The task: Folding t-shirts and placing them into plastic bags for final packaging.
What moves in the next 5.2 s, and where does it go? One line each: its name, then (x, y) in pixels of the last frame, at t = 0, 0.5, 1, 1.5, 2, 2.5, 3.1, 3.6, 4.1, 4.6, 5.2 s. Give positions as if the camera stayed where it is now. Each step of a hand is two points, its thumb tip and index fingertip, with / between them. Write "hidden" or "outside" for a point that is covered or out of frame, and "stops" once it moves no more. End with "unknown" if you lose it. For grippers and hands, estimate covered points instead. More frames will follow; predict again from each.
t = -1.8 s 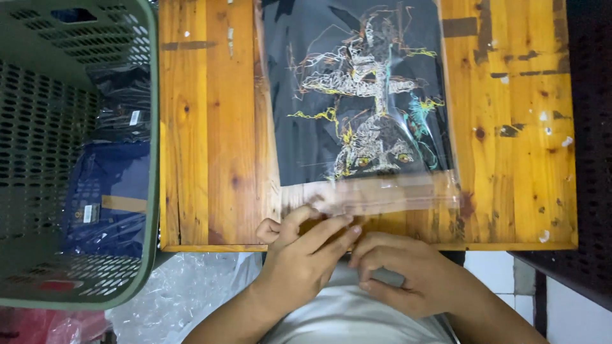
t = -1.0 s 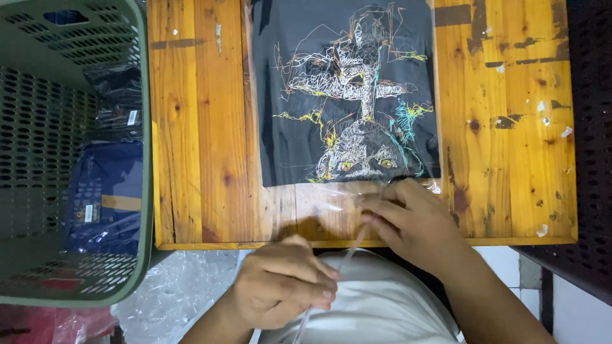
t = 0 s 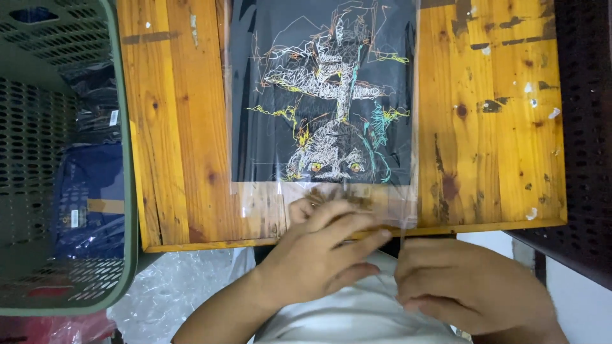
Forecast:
thin clear adhesive backing strip: (400, 250) (414, 270) hidden hidden hidden hidden hidden hidden hidden hidden hidden
left hand: (378, 271)/(385, 234) (337, 283)/(344, 249) (233, 208)/(218, 179) (219, 205)/(222, 175) (229, 241)/(233, 184) (242, 209)/(252, 207) (234, 207)/(243, 205) (238, 211)/(246, 203) (238, 197)/(245, 190) (235, 206)/(241, 204) (229, 197)/(237, 198)
right hand: (409, 303)/(406, 308) (441, 275)/(437, 276) (435, 244)/(435, 219) (398, 206)/(395, 203) (408, 202)/(410, 199) (422, 190)/(417, 182) (427, 203)/(412, 202) (417, 216)/(417, 209) (422, 205)/(406, 183) (408, 216)/(401, 208) (413, 222)/(405, 192)

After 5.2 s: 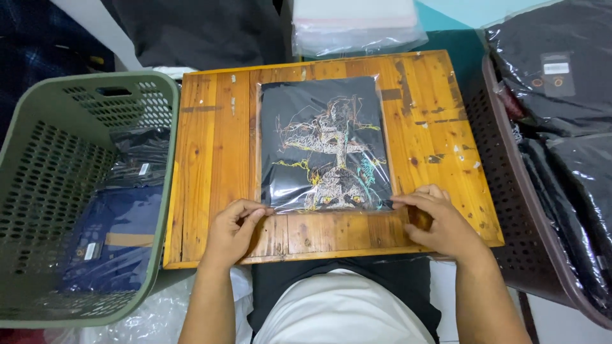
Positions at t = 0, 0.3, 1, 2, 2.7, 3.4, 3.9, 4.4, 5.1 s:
right hand: (403, 228)/(393, 205) (391, 219)/(391, 214) (398, 209)/(395, 208) (402, 206)/(396, 207) (403, 197)/(399, 206) (408, 194)/(405, 201) (405, 199)/(403, 207) (403, 200)/(399, 204) (401, 198)/(402, 200)

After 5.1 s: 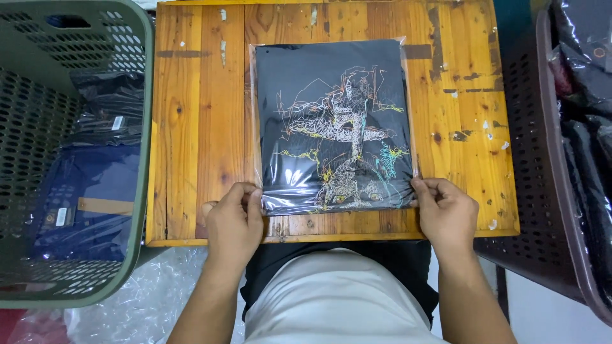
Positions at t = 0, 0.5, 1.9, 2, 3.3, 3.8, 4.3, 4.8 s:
left hand: (257, 192)/(259, 196) (260, 195)/(257, 199) (323, 219)/(296, 173) (319, 213)/(287, 172) (338, 81)/(326, 57) (338, 81)/(325, 57) (330, 74)/(316, 46) (356, 225)/(356, 203)
right hand: (416, 181)/(416, 184) (417, 185)/(428, 183) (349, 229)/(374, 176) (352, 226)/(389, 173) (339, 78)/(343, 57) (345, 77)/(343, 58) (346, 79)/(344, 57) (482, 53)/(479, 28)

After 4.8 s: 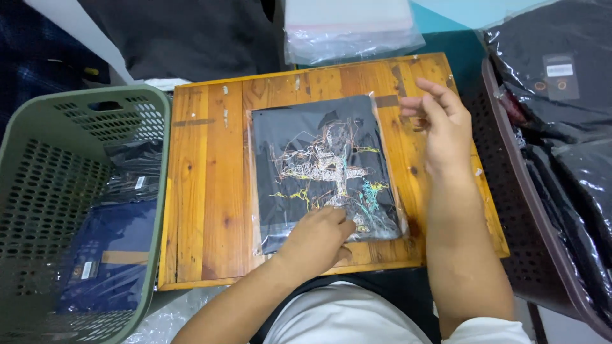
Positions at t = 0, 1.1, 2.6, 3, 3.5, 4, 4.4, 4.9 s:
bagged black t-shirt with yellow spiky print: (325, 174) (290, 148) (311, 178) (310, 177) (308, 179) (307, 181) (313, 178) (316, 176)
left hand: (348, 256)/(346, 235) (180, 155)/(183, 149) (256, 219)/(260, 199) (306, 191)/(310, 161) (324, 163)/(322, 139) (266, 165)/(260, 155) (259, 210)/(260, 191) (262, 212)/(262, 198)
right hand: (426, 99)/(421, 81) (379, 160)/(375, 148) (365, 164)/(377, 123) (315, 206)/(330, 162) (304, 226)/(331, 168) (337, 169)/(351, 146) (370, 132)/(376, 123) (354, 131)/(362, 137)

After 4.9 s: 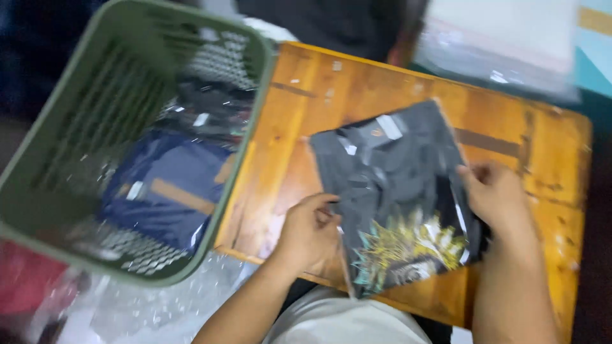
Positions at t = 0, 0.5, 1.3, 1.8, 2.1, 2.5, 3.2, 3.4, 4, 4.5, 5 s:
bagged black t-shirt with yellow spiky print: (397, 196) (342, 170) (166, 96) (199, 115) (195, 112) (201, 108) stops
left hand: (337, 217)/(340, 200) (296, 216)/(292, 190) (147, 116)/(136, 109) (196, 152)/(189, 146) (203, 145)/(200, 124) (241, 151)/(238, 143) (398, 140)/(407, 129) (492, 220)/(504, 200) (522, 241)/(533, 224) (518, 240)/(531, 225) (512, 218)/(509, 215)
right hand: (462, 169)/(463, 176) (406, 127)/(406, 118) (151, 39)/(146, 38) (207, 72)/(197, 56) (240, 110)/(228, 88) (349, 197)/(353, 162) (460, 212)/(489, 183) (527, 213)/(547, 190) outside outside (533, 183)/(557, 165)

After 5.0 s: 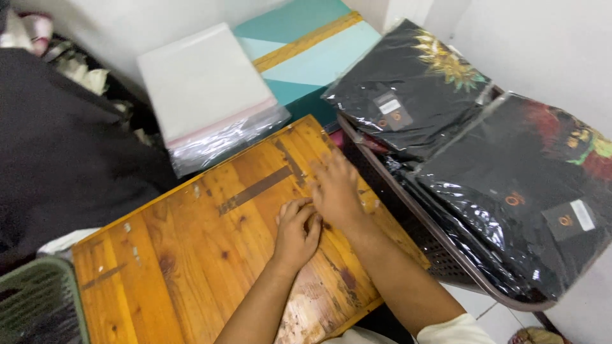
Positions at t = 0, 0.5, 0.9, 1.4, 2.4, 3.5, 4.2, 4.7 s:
bagged black t-shirt with yellow spiky print: (409, 91) (409, 91) (409, 91) (407, 87) (292, 188) (237, 262) (246, 277) (241, 279)
left hand: (319, 216)/(321, 214) (277, 244)/(273, 217) (282, 246)/(272, 217) (282, 247)/(272, 217) (229, 227)/(256, 223) (181, 280)/(186, 272) (153, 297)/(166, 282) (151, 292)/(153, 276)
right hand: (312, 183)/(311, 163) (324, 205)/(323, 181) (429, 204)/(446, 175) (394, 165)/(389, 129) (274, 260)/(260, 237) (284, 214)/(294, 206) (304, 220)/(311, 205) (296, 214)/(289, 217)

